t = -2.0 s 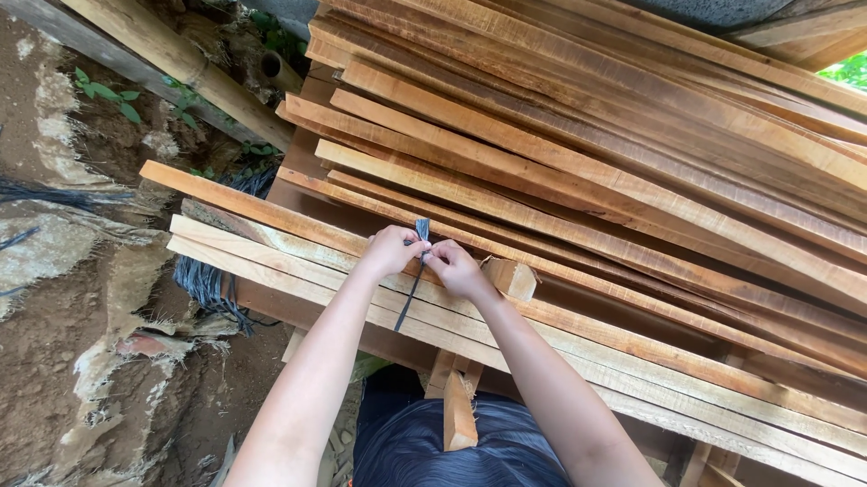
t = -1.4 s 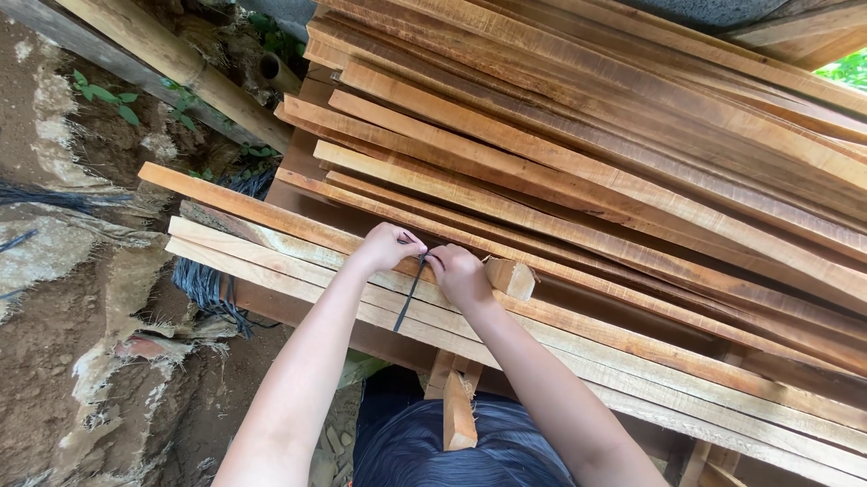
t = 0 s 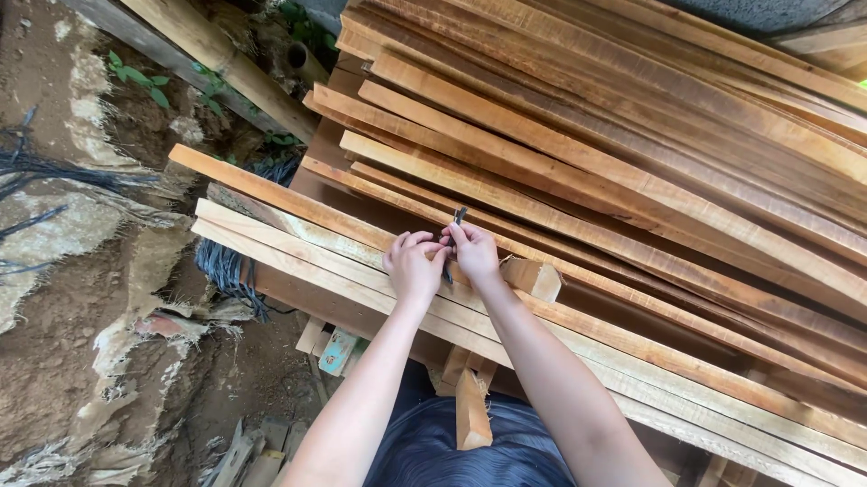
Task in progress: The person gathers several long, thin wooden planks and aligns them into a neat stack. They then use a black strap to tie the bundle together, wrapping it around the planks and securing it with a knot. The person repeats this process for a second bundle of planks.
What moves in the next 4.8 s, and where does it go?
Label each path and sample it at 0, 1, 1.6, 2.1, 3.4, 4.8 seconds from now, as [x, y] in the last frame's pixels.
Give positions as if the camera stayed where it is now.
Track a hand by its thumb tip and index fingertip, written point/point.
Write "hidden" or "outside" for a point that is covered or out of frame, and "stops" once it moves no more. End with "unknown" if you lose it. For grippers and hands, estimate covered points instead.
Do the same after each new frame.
bundle of pale wooden planks: [569, 354] [559, 351] [556, 348] [555, 343] [579, 347] [573, 349]
black strap: [448, 257] [443, 256] [443, 256] [446, 258] [457, 240] [440, 258]
left hand: [445, 251]/[442, 251] [393, 287]/[367, 303] [401, 287]/[404, 284] [404, 285]/[414, 287] [458, 252]/[454, 254] [389, 293]/[411, 287]
right hand: [453, 222]/[444, 231] [417, 260]/[452, 264] [415, 269]/[446, 264] [445, 259]/[451, 250] [453, 223]/[454, 230] [413, 271]/[443, 254]

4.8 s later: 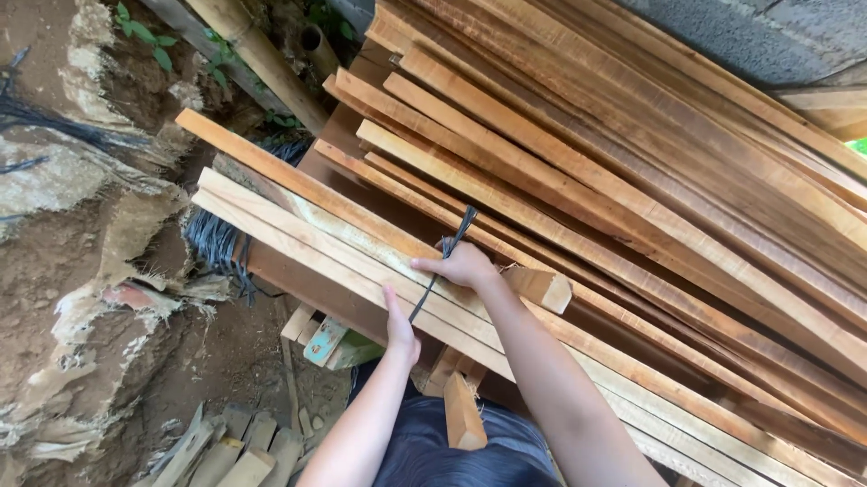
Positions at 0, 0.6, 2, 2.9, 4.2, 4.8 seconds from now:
black strap: hidden hidden [288, 254] [502, 309] [544, 342] [667, 421]
left hand: [385, 289]/[405, 286] [402, 293]/[384, 260] [248, 252]/[233, 219] [413, 319]/[397, 271] [476, 347]/[466, 295] [616, 473]/[662, 414]
right hand: [414, 269]/[443, 257] [437, 299]/[445, 271] [286, 270]/[294, 259] [521, 360]/[532, 360] [567, 394]/[568, 381] [644, 479]/[623, 478]

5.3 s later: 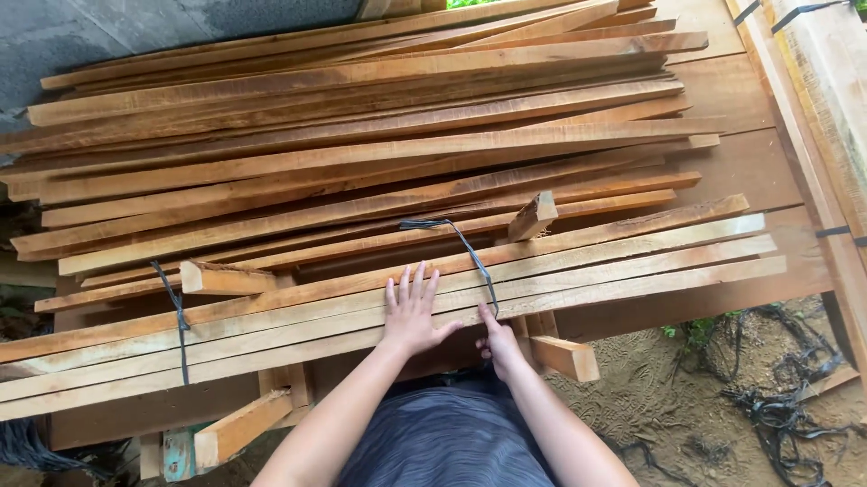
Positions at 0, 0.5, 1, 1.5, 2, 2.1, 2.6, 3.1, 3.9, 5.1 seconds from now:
black strap: [482, 271] [484, 261] [486, 268] [487, 262] [489, 262] [489, 262] [493, 266] [500, 277] [490, 366] [451, 259]
left hand: [460, 326]/[433, 270] [473, 273]/[443, 260] [473, 275]/[449, 260] [473, 271]/[447, 265] [460, 331]/[459, 247] [457, 327]/[460, 248] [457, 330]/[462, 252] [457, 332]/[463, 253] [458, 330]/[466, 251] [437, 258]/[432, 265]
right hand: [482, 306]/[476, 324] [484, 294]/[475, 298] [484, 293]/[477, 297] [489, 285]/[479, 288] [488, 285]/[479, 289] [489, 282]/[476, 283] [488, 287]/[482, 293] [488, 280]/[484, 285] [508, 383]/[505, 380] [467, 321]/[466, 315]

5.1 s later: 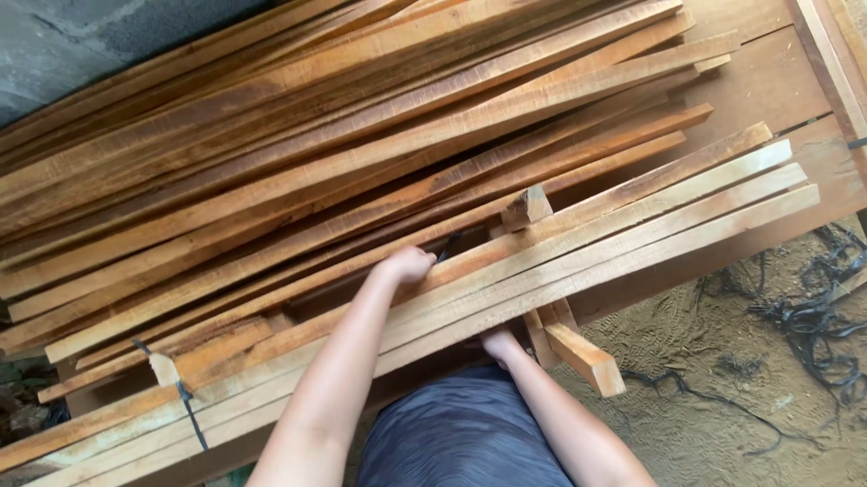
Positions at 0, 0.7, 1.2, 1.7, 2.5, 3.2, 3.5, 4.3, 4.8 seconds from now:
black strap: [444, 252] [449, 213] [446, 221] [458, 238] [458, 231] [468, 237] [472, 242] [458, 237] [466, 242]
left hand: [429, 257]/[425, 263] [451, 231]/[452, 240] [448, 229]/[449, 240] [442, 229]/[446, 238] [416, 193]/[458, 230] [448, 247]/[453, 236] [450, 227]/[449, 225] [456, 251]/[460, 251] [459, 253]/[462, 249]
right hand: [474, 314]/[472, 305] [477, 333]/[481, 320] [467, 326]/[473, 331] [461, 255]/[451, 245] [454, 245]/[447, 247] [469, 250]/[460, 235] [469, 269]/[459, 253] [457, 228]/[444, 215] [470, 248]/[465, 244]

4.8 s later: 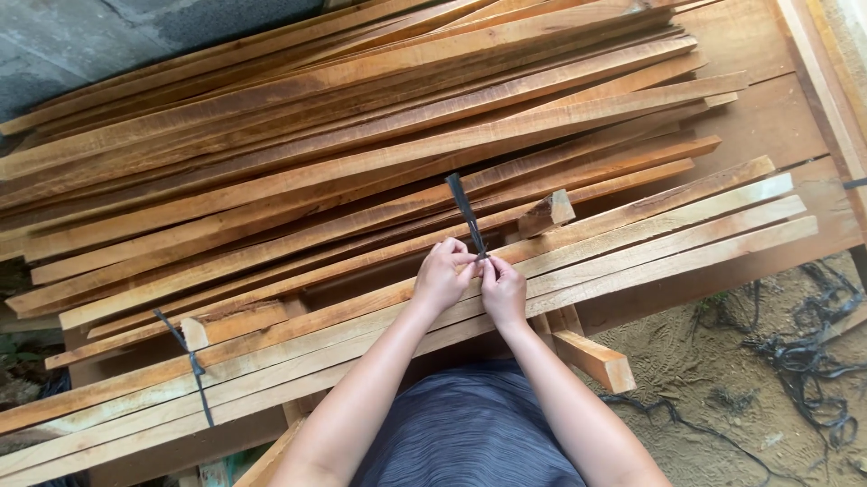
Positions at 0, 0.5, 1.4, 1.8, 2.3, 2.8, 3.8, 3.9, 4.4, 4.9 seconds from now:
black strap: [481, 254] [464, 247] [470, 256] [471, 256] [469, 252] [469, 255] [467, 250] [465, 249] [465, 255] [464, 265]
left hand: [475, 265]/[477, 261] [475, 258]/[473, 255] [463, 243]/[465, 250] [466, 256]/[468, 253] [465, 254]/[466, 260] [465, 257]/[463, 259] [458, 237]/[465, 244] [459, 238]/[465, 246] [453, 235]/[459, 246] [449, 248]/[456, 258]
right hand: [485, 260]/[479, 257] [465, 259]/[464, 262] [475, 245]/[467, 251] [474, 243]/[469, 253] [473, 264]/[468, 247] [471, 272]/[475, 267] [470, 251]/[466, 244] [471, 247]/[465, 240] [471, 253]/[469, 249] [470, 262]/[469, 260]

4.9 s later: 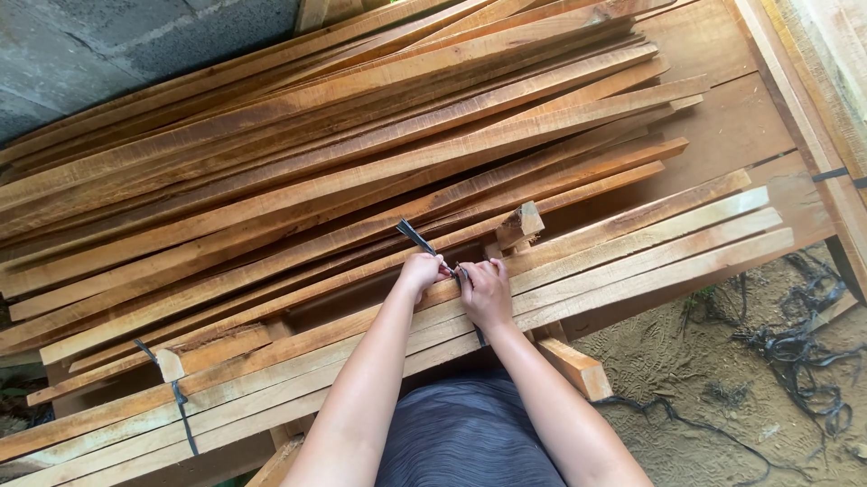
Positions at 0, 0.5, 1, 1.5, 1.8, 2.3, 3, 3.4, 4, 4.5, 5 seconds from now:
left hand: [440, 255]/[447, 264] [448, 243]/[456, 255] [459, 269]/[458, 276] [452, 257]/[459, 270] [451, 253]/[459, 265] [461, 271]/[461, 273] [458, 250]/[462, 264] [454, 253]/[459, 263] [465, 272]/[460, 277] [464, 268]/[461, 275] [454, 247]/[460, 262]
right hand: [458, 270]/[458, 268] [465, 283]/[460, 280] [463, 295]/[458, 288] stops

